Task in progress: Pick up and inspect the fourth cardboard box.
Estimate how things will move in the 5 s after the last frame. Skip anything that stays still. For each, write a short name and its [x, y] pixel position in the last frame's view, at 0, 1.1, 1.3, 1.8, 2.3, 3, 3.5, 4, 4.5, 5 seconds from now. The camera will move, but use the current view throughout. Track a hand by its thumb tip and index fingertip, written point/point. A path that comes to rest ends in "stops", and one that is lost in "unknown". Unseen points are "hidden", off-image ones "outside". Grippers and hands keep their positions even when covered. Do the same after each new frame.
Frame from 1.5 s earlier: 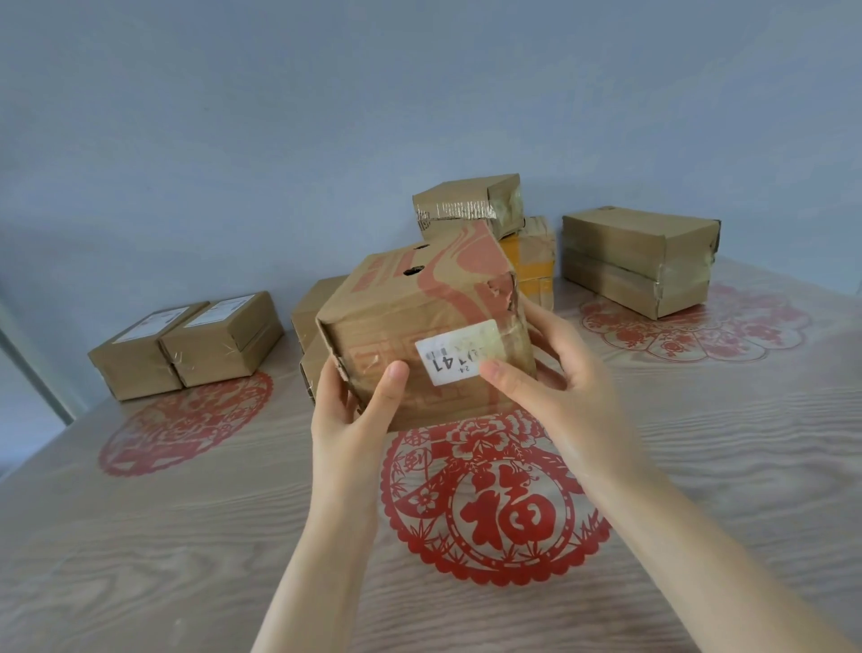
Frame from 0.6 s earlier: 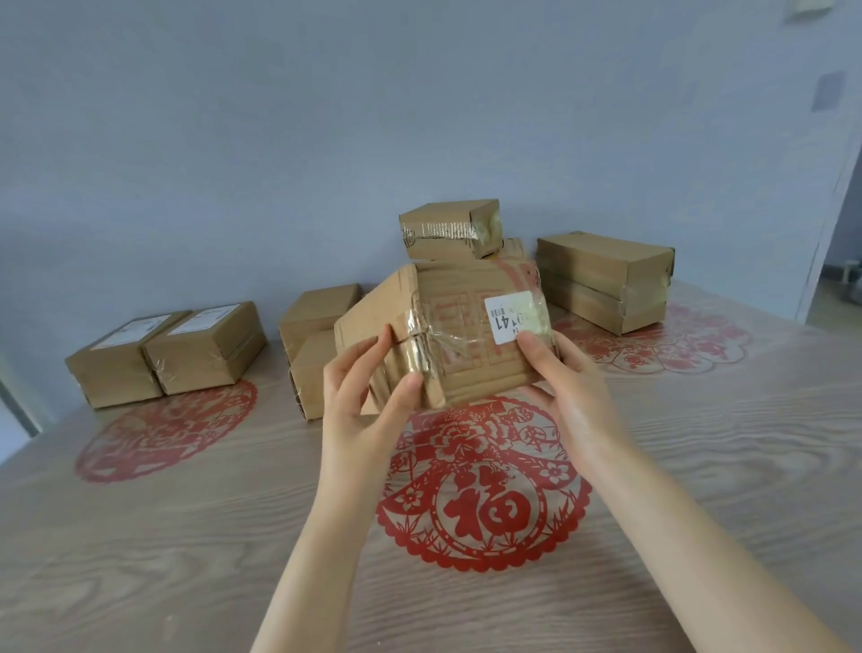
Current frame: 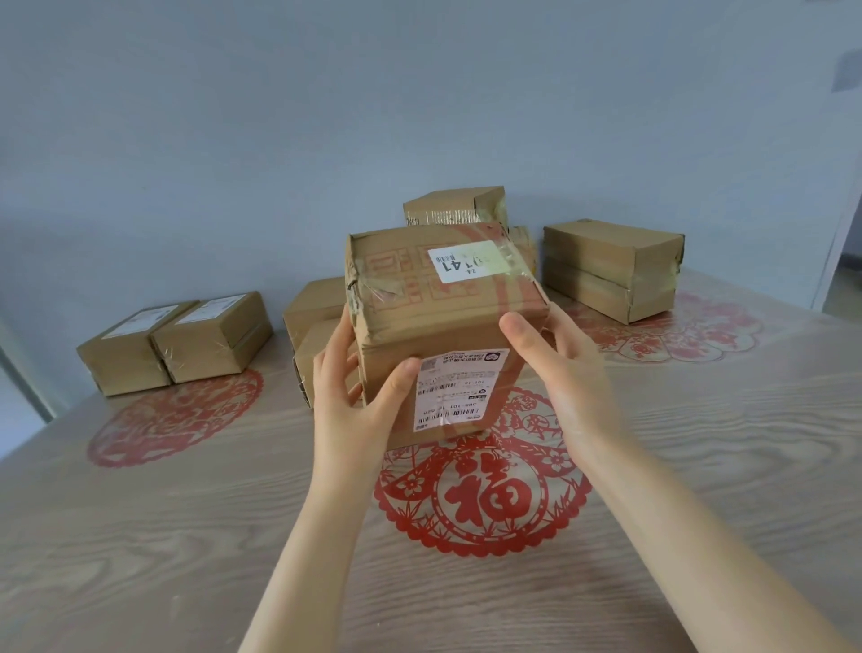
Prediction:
cardboard box with red print and white shipping label: [442, 331] [452, 293] [469, 231] [506, 156] [585, 123] [767, 117] outside outside outside outside
left hand: [426, 350]/[360, 304] [402, 274]/[386, 305] [408, 213]/[401, 257] [451, 111]/[412, 154] [499, 48]/[464, 142] [838, 66]/[694, 141] outside/[743, 132] unknown
right hand: [504, 320]/[494, 296] [489, 220]/[494, 239] [502, 166]/[513, 190] [553, 152]/[551, 180] [653, 64]/[597, 195] outside/[806, 199] outside outside unknown

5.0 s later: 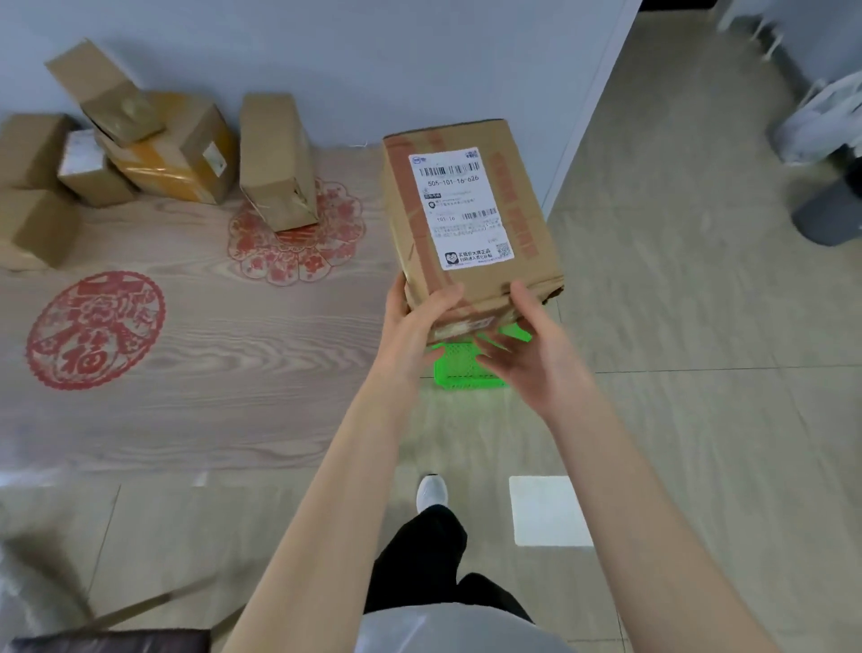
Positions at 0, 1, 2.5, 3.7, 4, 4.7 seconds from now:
cardboard box with red print and white shipping label: [470, 226] [527, 127] [492, 300] [492, 304] [492, 303] [487, 308]
left hand: [472, 292]/[421, 270] [496, 154]/[489, 177] [474, 313]/[474, 317] [467, 318]/[457, 321] [472, 321]/[468, 322] [454, 317]/[448, 317]
right hand: [499, 285]/[489, 298] [550, 152]/[543, 162] [508, 312]/[510, 309] [512, 319]/[514, 315] [512, 319]/[516, 316] [488, 317]/[502, 310]

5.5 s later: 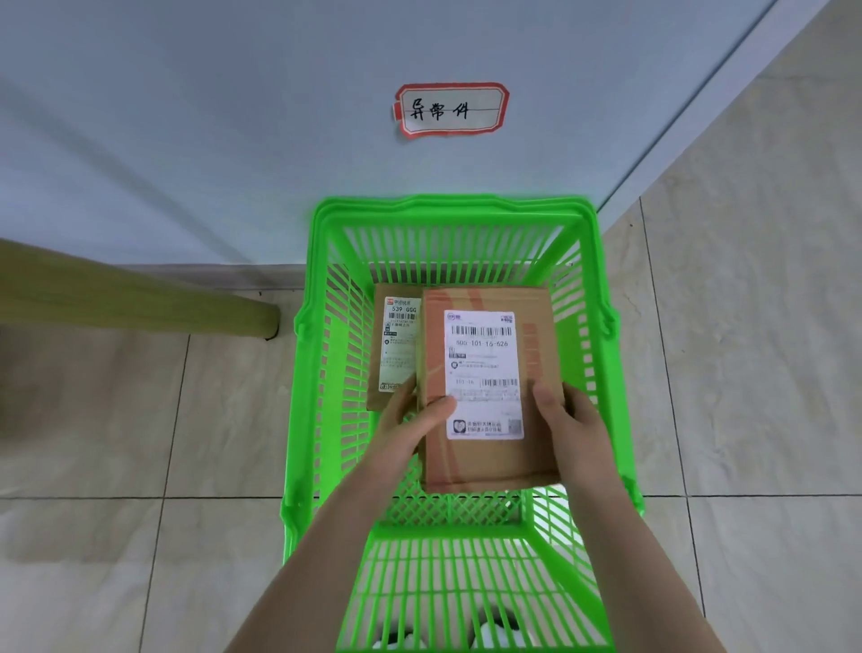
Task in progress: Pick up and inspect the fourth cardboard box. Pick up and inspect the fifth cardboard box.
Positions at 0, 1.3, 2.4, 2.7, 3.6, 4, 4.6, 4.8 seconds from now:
cardboard box with red print and white shipping label: [490, 386] [428, 488] [426, 502] stops
left hand: [467, 406]/[437, 372] [382, 498]/[384, 472] [360, 463]/[374, 443] [108, 536]/[306, 447] unknown
right hand: [533, 384]/[550, 377] [462, 480]/[484, 454] [510, 473]/[507, 468] [771, 529]/[629, 481] unknown

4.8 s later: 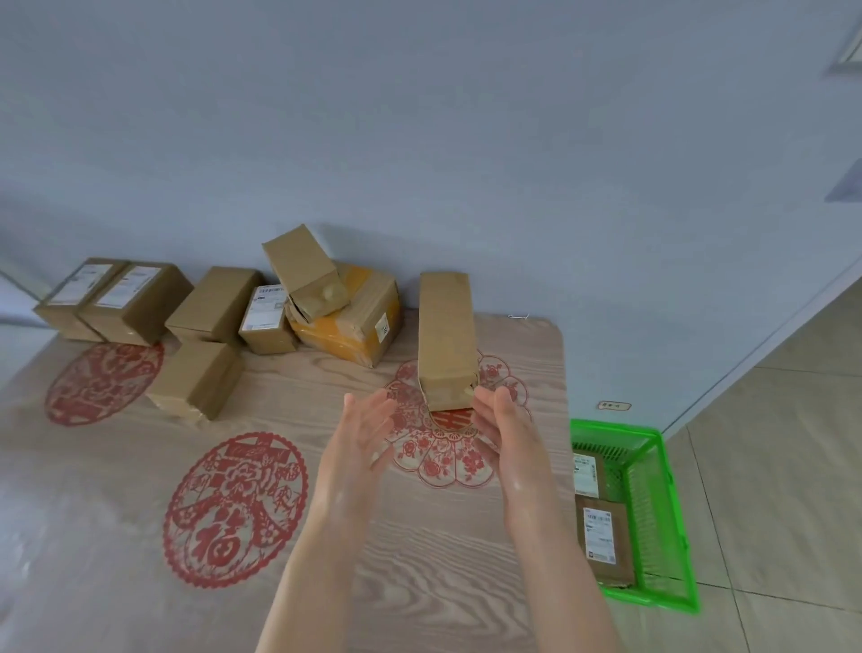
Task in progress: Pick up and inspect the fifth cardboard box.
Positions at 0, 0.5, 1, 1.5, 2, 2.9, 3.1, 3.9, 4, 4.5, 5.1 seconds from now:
plain brown cardboard box with clear-taped seams: [215, 306] [215, 306] [215, 306] [215, 306] [215, 306] [214, 304] [190, 285] [53, 321] [49, 341] [53, 419] [47, 435]
left hand: [362, 397]/[390, 389] [275, 347]/[314, 350] [222, 322]/[257, 327] [149, 342]/[191, 346] [83, 335]/[119, 345] [186, 314]/[194, 314] [159, 296]/[168, 292] outside/[30, 316] outside/[28, 338] outside/[26, 399] outside/[11, 423]
right hand: [495, 389]/[470, 387] [396, 354]/[377, 357] [301, 326]/[289, 331] [220, 335]/[221, 344] [178, 339]/[184, 352] [211, 301]/[237, 313] [190, 290]/[214, 294] [24, 347]/[101, 325] [17, 368]/[100, 339] [28, 419]/[97, 399] [25, 453]/[84, 436]

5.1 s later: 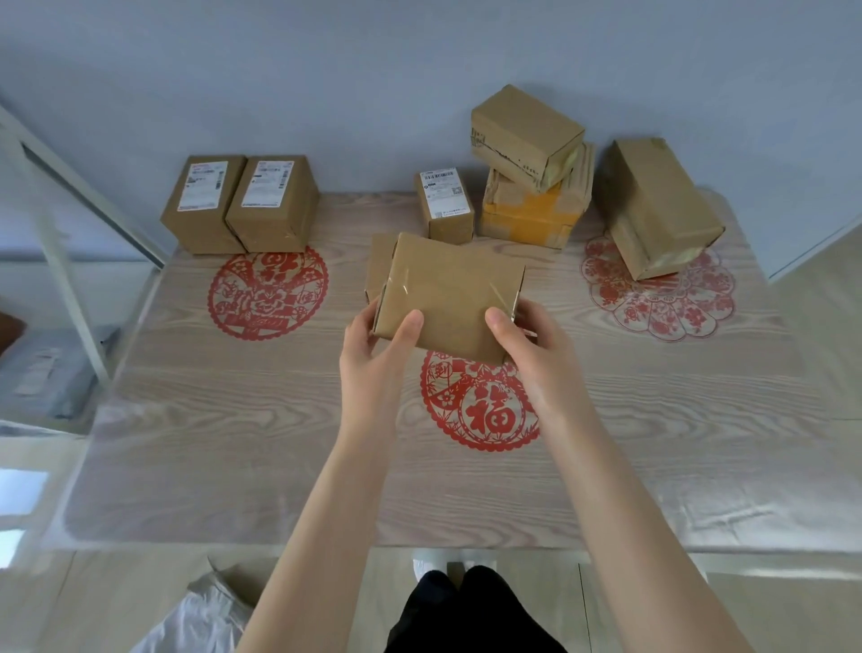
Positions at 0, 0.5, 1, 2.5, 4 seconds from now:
plain brown cardboard box with clear-taped seams: [450, 299] [473, 307] [513, 342] [506, 356] [499, 359]
left hand: [419, 312]/[393, 294] [446, 334]/[416, 303] [500, 356]/[462, 321] [504, 343]/[465, 318] [504, 377]/[469, 328]
right hand: [489, 305]/[495, 294] [518, 315]/[522, 303] [549, 366]/[568, 324] [517, 349]/[532, 317] [507, 369]/[533, 322]

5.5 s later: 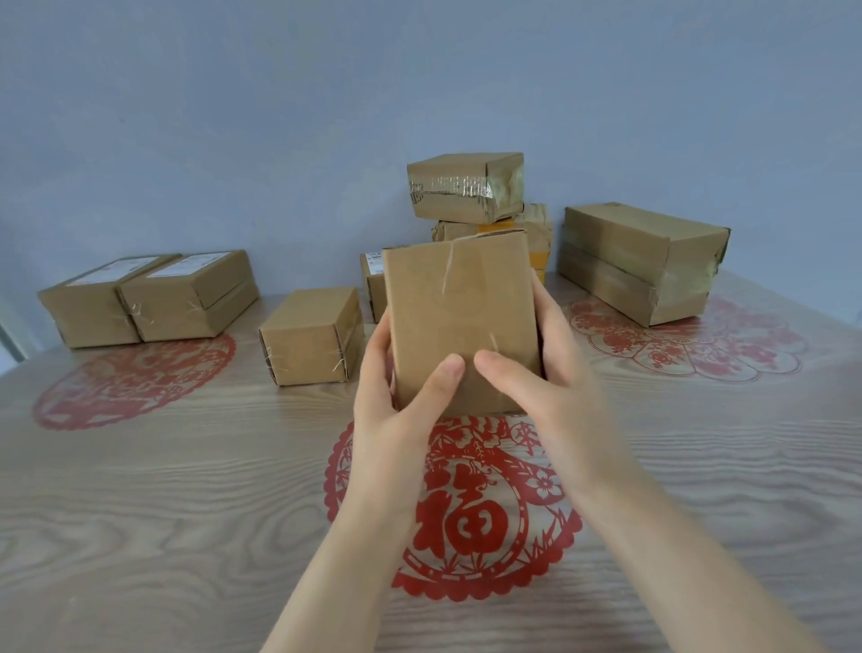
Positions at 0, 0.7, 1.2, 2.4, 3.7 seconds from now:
plain brown cardboard box with clear-taped seams: [462, 324] [448, 290] [473, 357] [450, 348] [450, 310]
left hand: [463, 366]/[417, 306] [450, 342]/[401, 296] [452, 343]/[411, 290] [437, 353]/[404, 306] [456, 358]/[385, 297]
right hand: [471, 351]/[510, 266] [461, 354]/[507, 257] [498, 335]/[502, 282] [450, 353]/[512, 242] [467, 358]/[493, 268]

